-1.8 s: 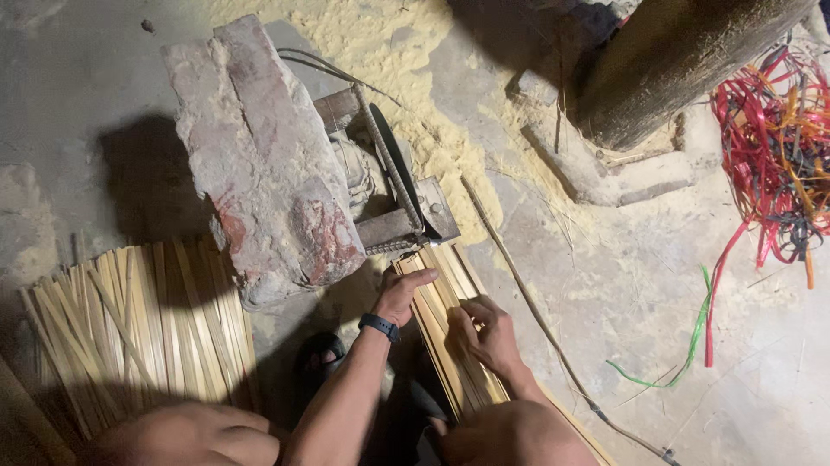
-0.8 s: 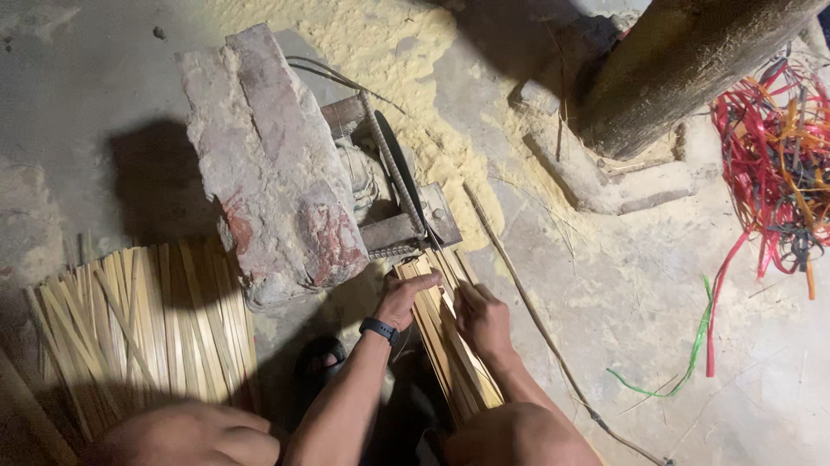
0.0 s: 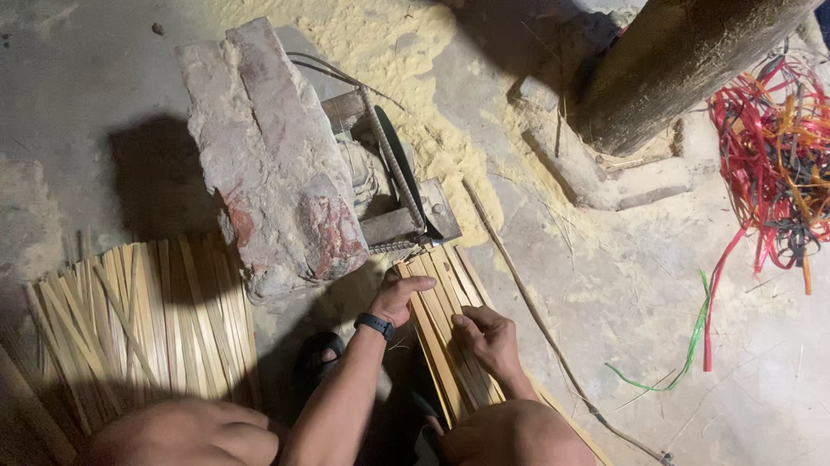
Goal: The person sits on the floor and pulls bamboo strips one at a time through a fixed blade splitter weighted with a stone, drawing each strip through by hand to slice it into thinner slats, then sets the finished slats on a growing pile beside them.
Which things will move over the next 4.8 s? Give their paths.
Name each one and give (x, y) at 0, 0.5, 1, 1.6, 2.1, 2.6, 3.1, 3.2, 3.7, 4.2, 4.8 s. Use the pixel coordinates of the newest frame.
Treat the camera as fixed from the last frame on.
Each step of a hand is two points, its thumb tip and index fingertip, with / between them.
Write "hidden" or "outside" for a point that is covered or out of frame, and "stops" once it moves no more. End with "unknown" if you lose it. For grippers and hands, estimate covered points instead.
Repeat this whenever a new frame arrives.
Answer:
right hand: (458, 317)/(456, 311) (458, 287)/(455, 274) (458, 308)/(467, 288) (471, 312)/(465, 297) (444, 279)/(447, 262) (468, 323)/(461, 325) (471, 308)/(469, 295) (464, 296)/(461, 288) (463, 294)/(460, 281) (468, 308)/(466, 294) (460, 282)/(456, 274)

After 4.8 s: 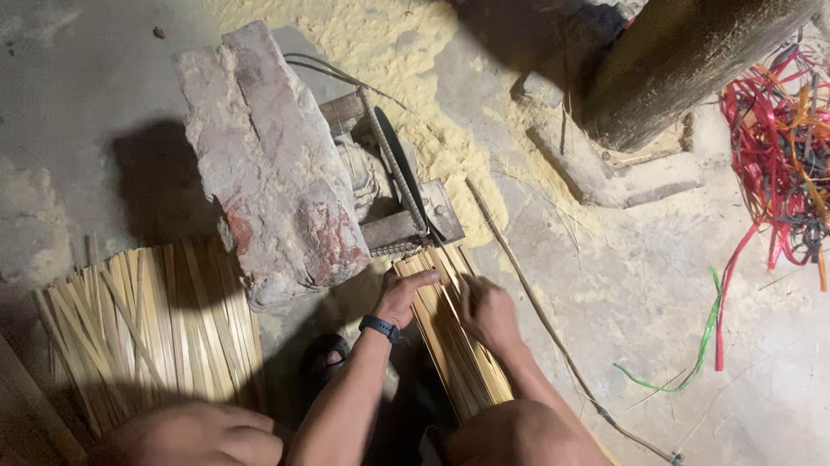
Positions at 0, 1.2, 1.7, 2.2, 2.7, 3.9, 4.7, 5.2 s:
right hand: (464, 283)/(460, 274) (460, 321)/(462, 308) (454, 275)/(452, 277) (462, 316)/(471, 289) (455, 277)/(453, 274) (447, 263)/(448, 268) (450, 278)/(450, 271) (455, 326)/(460, 315)

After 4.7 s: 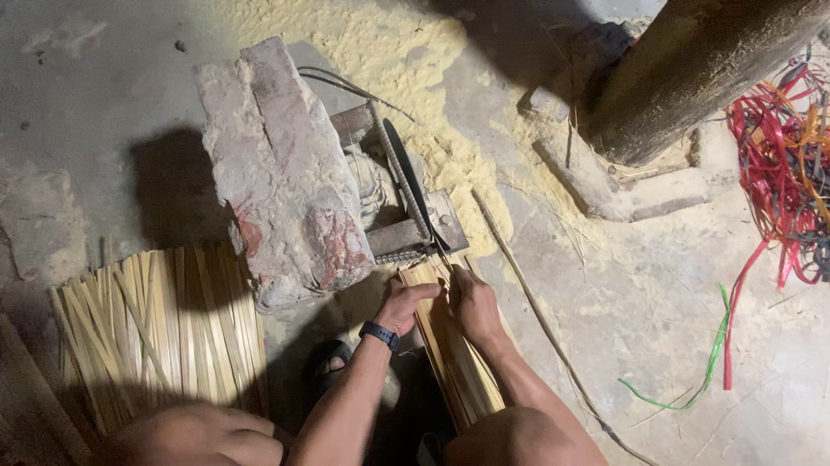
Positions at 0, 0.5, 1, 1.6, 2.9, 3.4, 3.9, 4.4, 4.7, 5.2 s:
right hand: (454, 288)/(454, 281) (458, 336)/(464, 325) (462, 329)/(461, 327) (460, 326)/(456, 312) (469, 327)/(474, 303) (447, 284)/(450, 269) (468, 326)/(463, 313) (474, 306)/(471, 290) (467, 333)/(465, 327) (472, 310)/(469, 300)

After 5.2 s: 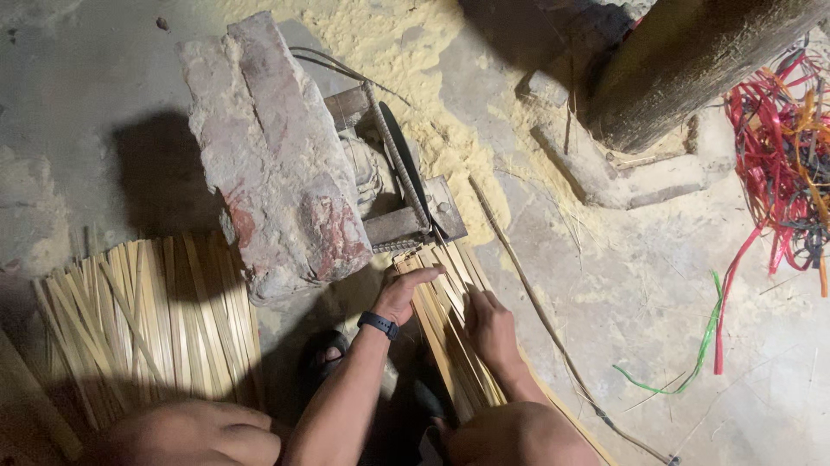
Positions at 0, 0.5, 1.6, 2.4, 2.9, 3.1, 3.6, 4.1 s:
right hand: (469, 298)/(466, 288) (469, 292)/(467, 277) (475, 307)/(473, 294) (464, 318)/(462, 311) (470, 292)/(470, 284) (455, 274)/(451, 264) (468, 310)/(464, 298) (463, 289)/(458, 268)

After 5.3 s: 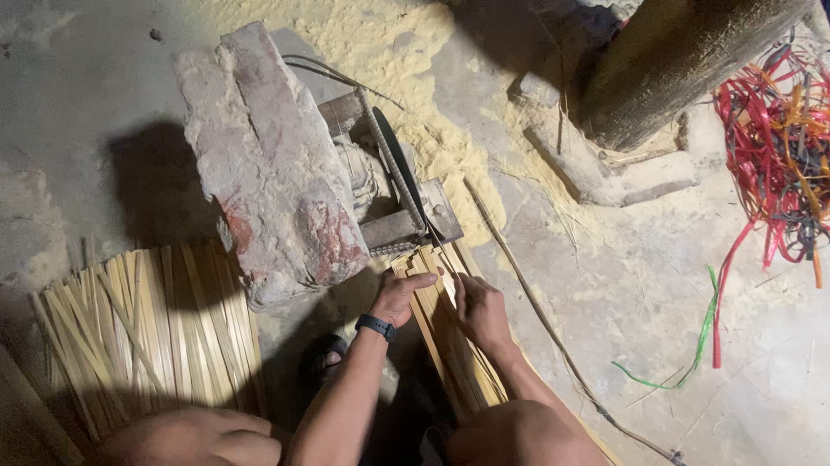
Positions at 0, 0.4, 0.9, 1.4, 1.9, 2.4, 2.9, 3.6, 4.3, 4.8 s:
left hand: (435, 278)/(438, 271) (438, 272)/(439, 267) (434, 273)/(434, 269) (445, 274)/(446, 268) (436, 271)/(417, 268) (438, 273)/(423, 264) (434, 273)/(390, 270) (432, 275)/(434, 269) (437, 266)/(404, 266) (436, 270)/(426, 260)
right hand: (459, 281)/(455, 272) (469, 293)/(467, 282) (451, 277)/(449, 271) (457, 317)/(457, 306) (447, 274)/(447, 254) (467, 310)/(465, 302) (449, 275)/(448, 252) (467, 307)/(464, 305) (469, 289)/(468, 280) (449, 277)/(446, 257)

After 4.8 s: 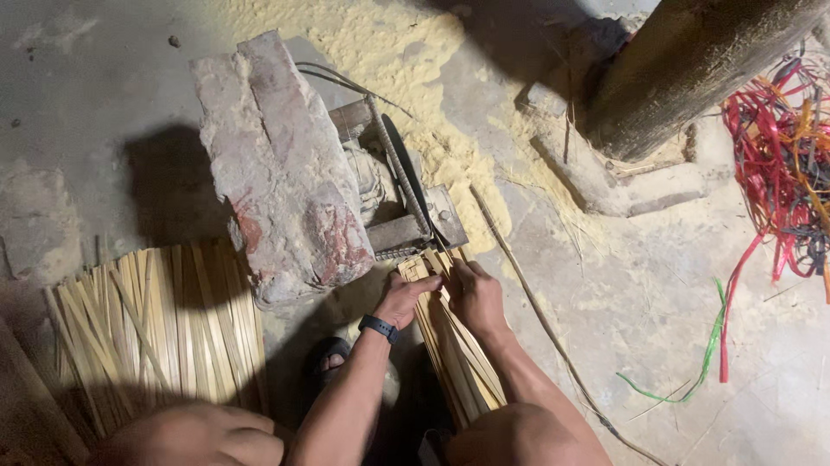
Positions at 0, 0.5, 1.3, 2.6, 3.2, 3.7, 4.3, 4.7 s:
left hand: (441, 277)/(431, 266) (448, 275)/(448, 270) (445, 268)/(447, 264) (439, 285)/(446, 271) (446, 281)/(424, 273) (443, 278)/(447, 274) (447, 275)/(406, 272) (443, 274)/(408, 270)
right hand: (453, 283)/(451, 263) (478, 321)/(472, 294) (461, 329)/(463, 316) (465, 304)/(465, 291) (468, 326)/(474, 307) (464, 289)/(464, 296) (467, 322)/(475, 301) (453, 279)/(454, 276)

